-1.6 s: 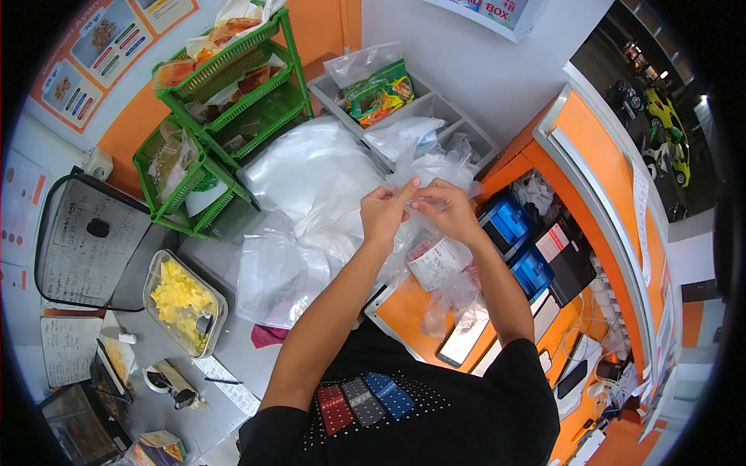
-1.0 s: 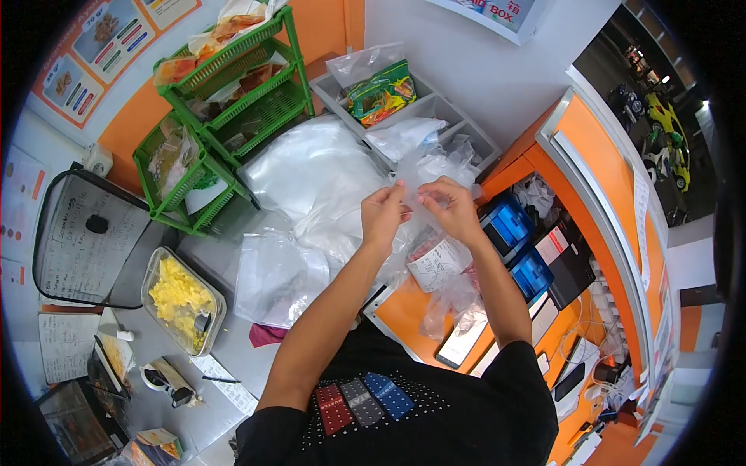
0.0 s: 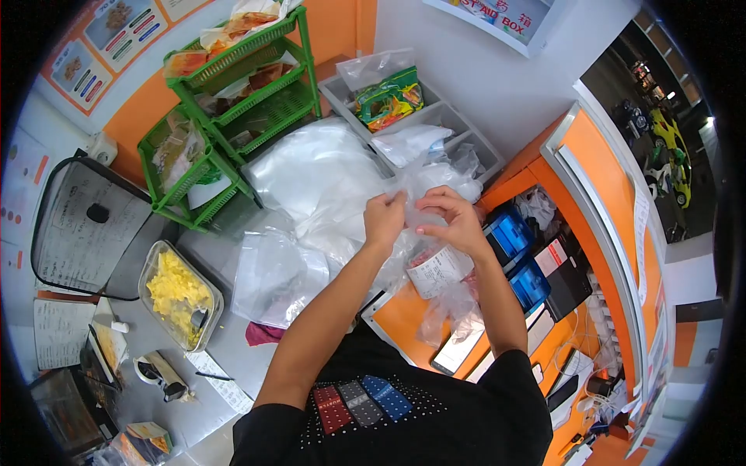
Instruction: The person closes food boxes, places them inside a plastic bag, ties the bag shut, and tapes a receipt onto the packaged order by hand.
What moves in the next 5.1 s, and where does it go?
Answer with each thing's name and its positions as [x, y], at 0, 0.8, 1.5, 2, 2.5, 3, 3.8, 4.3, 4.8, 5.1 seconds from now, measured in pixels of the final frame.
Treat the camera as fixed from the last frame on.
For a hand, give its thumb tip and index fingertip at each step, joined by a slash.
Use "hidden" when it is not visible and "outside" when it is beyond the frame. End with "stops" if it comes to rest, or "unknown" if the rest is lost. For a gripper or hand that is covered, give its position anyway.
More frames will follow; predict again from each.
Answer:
bunch of small clear plastic packets: [417, 200] [272, 323] outside outside outside [107, 461] hidden hidden hidden hidden
clear plastic bag with orange Mang Katsu boxes: hidden [137, 444] [137, 444] [137, 444] [137, 444] [145, 452] [138, 447] [141, 452] [128, 465] [131, 459]
left hand: [404, 188]/[407, 205] [235, 347]/[236, 319] outside outside outside outside outside outside unknown
right hand: [418, 232]/[417, 209] [306, 316]/[281, 302] outside outside outside outside/[106, 463] outside/[136, 462] outside/[126, 458] outside outside

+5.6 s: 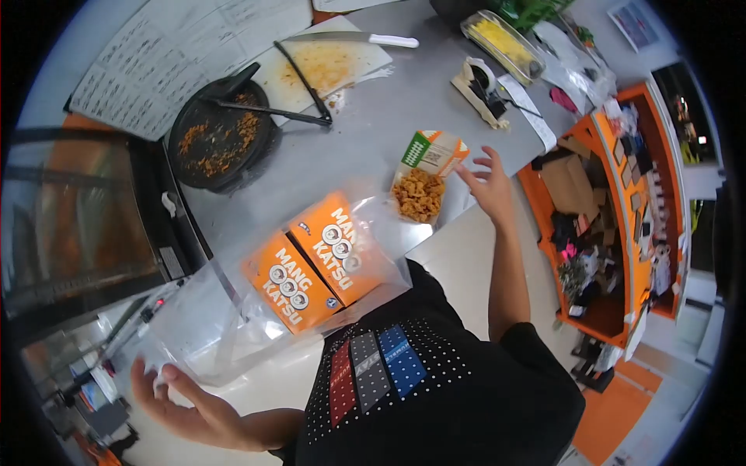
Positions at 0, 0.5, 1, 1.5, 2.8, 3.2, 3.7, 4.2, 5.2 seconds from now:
small white 'joy in every bite' food box: [424, 181] [435, 170] [435, 180] [441, 180] [432, 168] [431, 158] stops
left hand: [193, 385]/[169, 356] [433, 158]/[393, 130] [414, 195]/[423, 164] [462, 201]/[436, 163] [469, 168]/[427, 153] [469, 163]/[427, 149] [469, 165]/[424, 150] [462, 169]/[425, 149] [463, 169]/[443, 139]
right hand: [455, 174]/[481, 152] [454, 151]/[454, 119] [468, 167]/[458, 156] [476, 186]/[467, 166] [465, 200]/[466, 191] [459, 189]/[460, 182] [469, 178]/[468, 170] [466, 174]/[458, 154] [454, 145]/[447, 147]

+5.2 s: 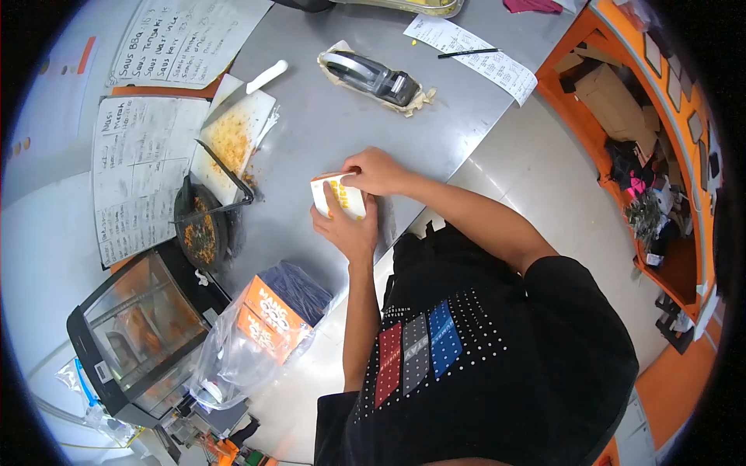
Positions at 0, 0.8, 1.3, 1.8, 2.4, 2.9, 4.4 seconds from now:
small white 'joy in every bite' food box: [338, 196] [338, 203] [310, 209] [303, 219] [300, 219] [297, 215] [306, 194]
piece of clear tape: hidden hidden hidden hidden [377, 71] [392, 76] [348, 196]
left hand: [370, 199]/[323, 186] [368, 211]/[325, 200] [335, 223]/[293, 206] [316, 238]/[277, 222] [312, 235]/[278, 225] [307, 231]/[277, 221] [339, 204]/[297, 205]
right hand: [346, 180]/[347, 179] [352, 187]/[348, 172] [339, 205]/[319, 176] [339, 221]/[324, 186] [381, 77]/[390, 73] [388, 78]/[393, 84] [345, 203]/[348, 194]

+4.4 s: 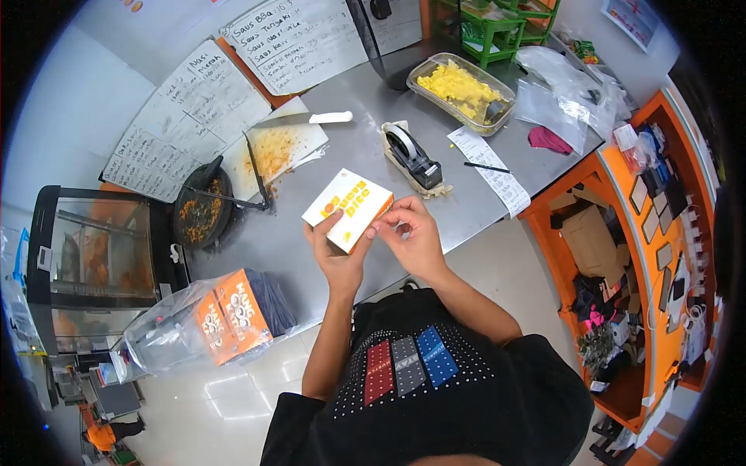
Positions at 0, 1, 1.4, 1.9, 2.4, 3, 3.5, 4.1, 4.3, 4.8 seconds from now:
clear plastic bag with orange Mang Katsu boxes: [224, 319] [224, 319] [209, 332] [192, 334] [172, 336] [166, 331] [261, 323] [175, 325] [156, 327] [178, 324]
small white 'joy in every bite' food box: [347, 210] [252, 325] [169, 337] [207, 329] [140, 344] [162, 335] [250, 331] [172, 328] [152, 329] [174, 331]
left hand: [366, 229]/[337, 213] [256, 388]/[218, 350] [139, 360]/[129, 357] [127, 367]/[133, 363] [114, 369]/[113, 362] [131, 341]/[137, 329] [235, 322]/[238, 316] [154, 368]/[149, 356] [130, 366]/[132, 361] [155, 348]/[130, 330]
right hand: [374, 228]/[379, 222] [267, 313]/[266, 280] [167, 333]/[171, 307] [210, 326]/[212, 307] [181, 319]/[176, 311] [187, 324]/[172, 292] [251, 289]/[252, 274] [195, 341]/[192, 330] [172, 336]/[182, 337] [197, 339]/[192, 314]

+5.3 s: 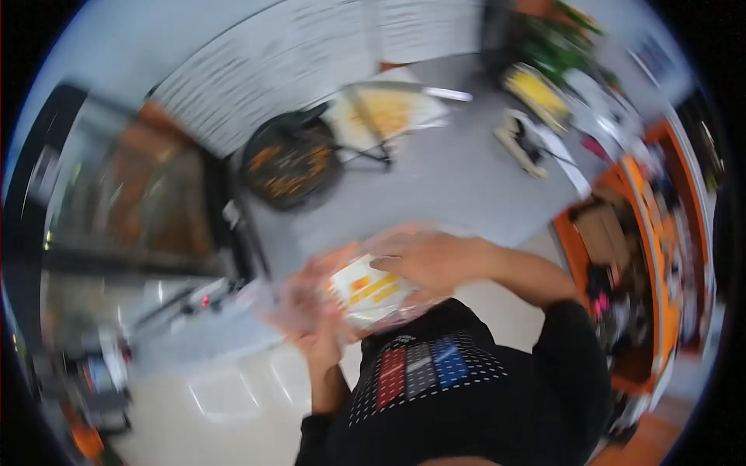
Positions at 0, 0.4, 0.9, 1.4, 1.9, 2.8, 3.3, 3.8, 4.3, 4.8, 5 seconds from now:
clear plastic bag with orange Mang Katsu boxes: [361, 285] [461, 294] [429, 266] [401, 271] [386, 278] [406, 264] [403, 268] [501, 207] [465, 165] [488, 216] [416, 226]
small white 'joy in every bite' food box: [368, 289] [390, 270] [415, 249] [380, 258] [401, 290] [412, 264] [385, 265] [471, 129] [388, 145] [473, 189] [401, 193]
left hand: [334, 306]/[245, 291] [415, 305]/[339, 260] [433, 277]/[401, 263] [396, 303]/[373, 278] [403, 293]/[384, 279] [408, 256]/[398, 262] [498, 257]/[465, 221] [422, 42]/[418, 30] [299, 109]/[303, 62] [448, 156]/[421, 175] [398, 190]/[371, 203]
right hand: [407, 300]/[386, 271] [411, 302]/[416, 289] [392, 326]/[382, 262] [384, 300]/[374, 288] [363, 312]/[356, 294] [469, 187]/[449, 189] [420, 224]/[389, 234] [568, 192]/[542, 148] [515, 116]/[473, 95] [482, 188]/[442, 182] [486, 219]/[446, 219]

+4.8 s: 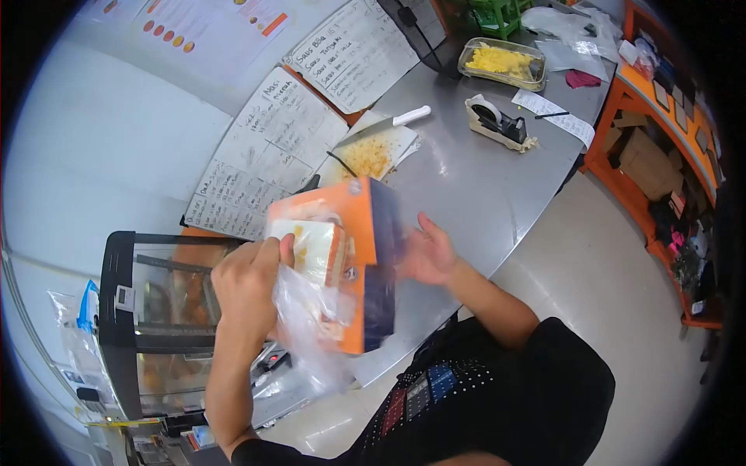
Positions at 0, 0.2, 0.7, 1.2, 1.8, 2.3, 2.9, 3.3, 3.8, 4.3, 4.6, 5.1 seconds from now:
clear plastic bag with orange Mang Katsu boxes: [332, 268] [361, 272] [391, 278] [395, 278] [392, 289] [385, 291] [377, 294] [379, 302] [372, 300] stops
small white 'joy in every bite' food box: [312, 254] [338, 251] [386, 278] [394, 276] [393, 297] [381, 298] [375, 299] [381, 301] [369, 296] stops
thin clear plastic tie strip: [408, 151] [408, 151] [408, 151] [408, 151] [412, 152] [410, 160] [429, 139] [417, 293] [396, 310] [387, 311] stops
left hand: [289, 240]/[272, 263] [314, 257]/[302, 273] [384, 280]/[377, 293] [393, 274]/[383, 284] [394, 301]/[381, 305] [398, 312]/[387, 312] [380, 327]/[379, 315] [381, 315]/[377, 311] [380, 328]/[379, 314] [386, 332]/[379, 315] [381, 334]/[375, 318] [374, 315]/[359, 313]
right hand: [423, 210]/[381, 223] [449, 233]/[414, 248] [416, 255]/[413, 235] [421, 248]/[422, 239] [421, 155]/[415, 149] [424, 148]/[420, 148] [425, 137]/[423, 139] [401, 270]/[399, 270] [390, 307]/[385, 305] [381, 310]/[373, 301] [380, 313]/[368, 309] [384, 315]/[378, 307]

